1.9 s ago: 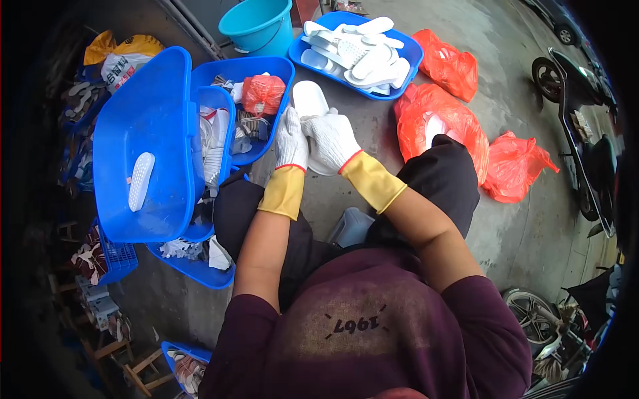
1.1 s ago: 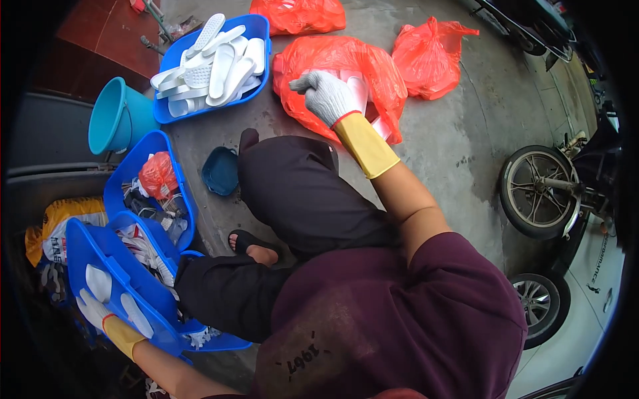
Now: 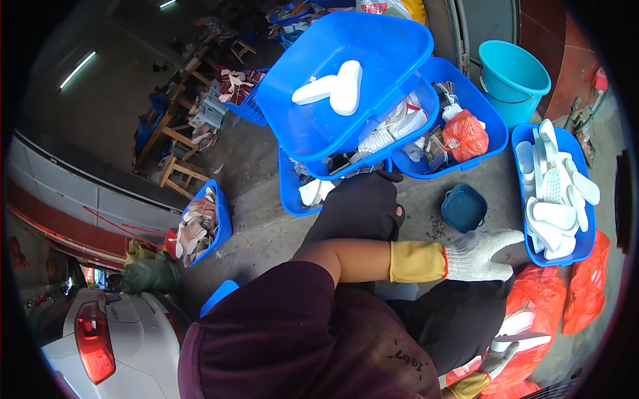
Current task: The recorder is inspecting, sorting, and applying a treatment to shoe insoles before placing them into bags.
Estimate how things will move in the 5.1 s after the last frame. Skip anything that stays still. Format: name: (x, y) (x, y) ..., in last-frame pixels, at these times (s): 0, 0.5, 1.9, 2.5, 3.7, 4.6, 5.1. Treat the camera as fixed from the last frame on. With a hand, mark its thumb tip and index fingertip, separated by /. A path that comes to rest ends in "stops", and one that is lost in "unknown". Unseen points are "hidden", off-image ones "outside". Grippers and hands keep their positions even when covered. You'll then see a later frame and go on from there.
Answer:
white shoe sole: (519, 343) (495, 155) (471, 187) (471, 174) (481, 199) outside hidden
left hand: (502, 274)/(519, 235) (507, 159)/(509, 159) (474, 166)/(485, 175) (469, 157)/(485, 176) (480, 167)/(500, 181) (387, 6)/outside (465, 185)/(482, 164)
right hand: (517, 344)/(512, 334) (484, 186)/(489, 183) (483, 162)/(485, 156) (459, 201)/(458, 204) (497, 167)/(495, 167) (549, 296)/(536, 291) (507, 313)/(516, 332)

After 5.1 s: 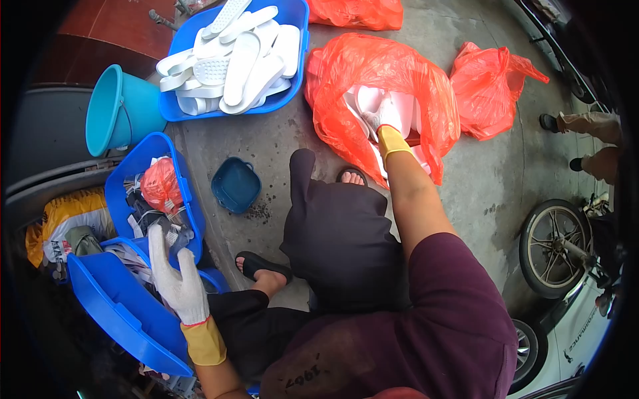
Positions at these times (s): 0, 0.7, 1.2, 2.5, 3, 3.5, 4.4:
white shoe sole: hidden (374, 118) (208, 145) (218, 195) (198, 192) (213, 198) (223, 197)
left hand: (176, 256)/(154, 234) (249, 204)/(232, 179) (150, 238)/(168, 185) (153, 254)/(165, 217) (148, 258)/(175, 224) (147, 258)/(159, 224) (154, 263)/(167, 221)
right hand: (358, 115)/(384, 96) (373, 119)/(382, 115) (159, 189)/(171, 169) (154, 235)/(151, 233) (223, 265)/(217, 258) (143, 248)/(142, 242) (154, 238)/(151, 234)

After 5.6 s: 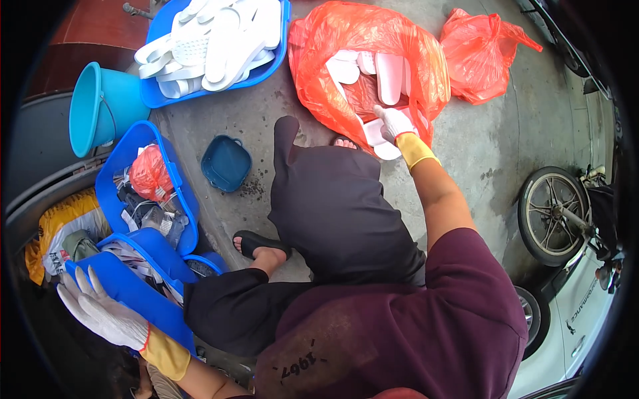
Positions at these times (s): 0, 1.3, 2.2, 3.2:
white shoe sole: hidden (150, 203) (138, 222) (185, 190)
left hand: (81, 296)/(64, 287) (135, 210)/(129, 184) (118, 229)/(143, 200) (161, 188)/(173, 169)
right hand: (398, 127)/(391, 116) (122, 202)/(122, 187) (249, 161)/(241, 160) (139, 168)/(140, 164)

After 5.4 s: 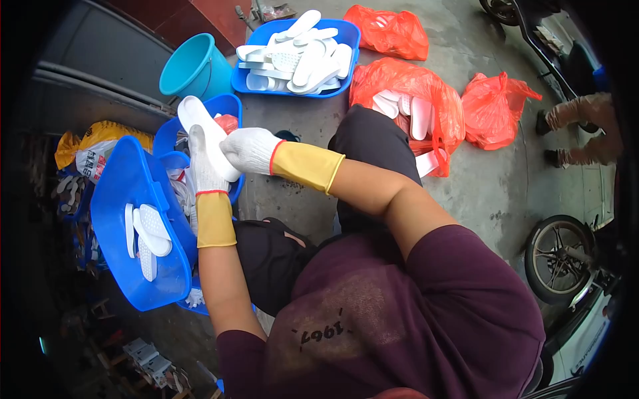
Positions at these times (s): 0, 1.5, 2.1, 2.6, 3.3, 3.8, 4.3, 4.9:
white shoe sole: (208, 138) hidden hidden hidden hidden hidden (143, 241) (143, 241)
white shoe sole: hidden (394, 118) (324, 76) (283, 139) (265, 143) (286, 146) (254, 142) (247, 154)
left hand: (199, 127)/(221, 115) (288, 134)/(276, 111) (285, 87)/(326, 88) (264, 141)/(286, 127) (250, 134)/(270, 122) (261, 141)/(277, 131) (234, 150)/(265, 134) (231, 159)/(257, 135)
right hand: (232, 147)/(234, 150) (413, 123)/(415, 120) (307, 38)/(292, 28) (276, 141)/(274, 146) (258, 138)/(266, 142) (286, 127)/(284, 123) (268, 165)/(277, 170) (247, 164)/(257, 167)

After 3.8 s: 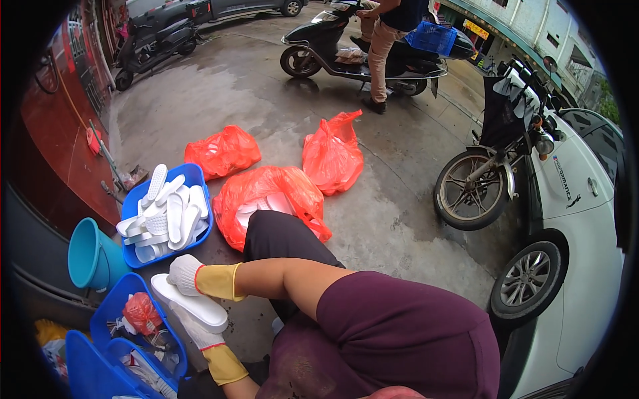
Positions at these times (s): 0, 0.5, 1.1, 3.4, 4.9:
white shoe sole: (190, 302) (165, 312) (166, 324) (128, 319) (178, 317)
left hand: (169, 309)/(176, 295) (155, 325)/(170, 301) (158, 334)/(164, 305) (123, 327)/(124, 309) (158, 316)/(168, 299)
right hand: (180, 287)/(177, 285) (187, 324)/(195, 324) (171, 331)/(180, 330) (136, 334)/(140, 337) (164, 315)/(167, 316)

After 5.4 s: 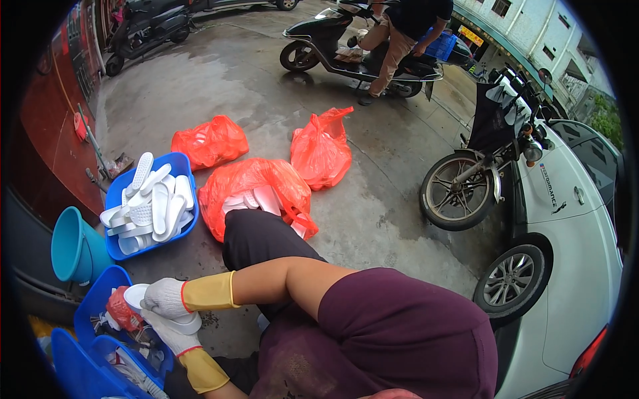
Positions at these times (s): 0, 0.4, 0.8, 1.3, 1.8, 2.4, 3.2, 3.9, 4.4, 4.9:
white shoe sole: (162, 308) (161, 311) (153, 312) (153, 311) (148, 320) (163, 299) (92, 379) (90, 391) stops
white shoe sole: hidden hidden hidden hidden hidden hidden hidden (275, 218) (167, 217) (138, 329)
left hand: (142, 309)/(150, 293) (141, 311)/(149, 295) (136, 318)/(148, 303) (137, 316)/(146, 301) (133, 318)/(140, 306) (143, 316)/(144, 301) unknown
right hand: (154, 309)/(156, 311) (154, 311)/(156, 313) (157, 320)/(164, 322) (159, 313)/(167, 313) (149, 318)/(160, 321) (156, 312)/(161, 314) (260, 213)/(257, 212) (276, 214)/(274, 211) (166, 192)/(161, 191) (163, 278)/(167, 279)

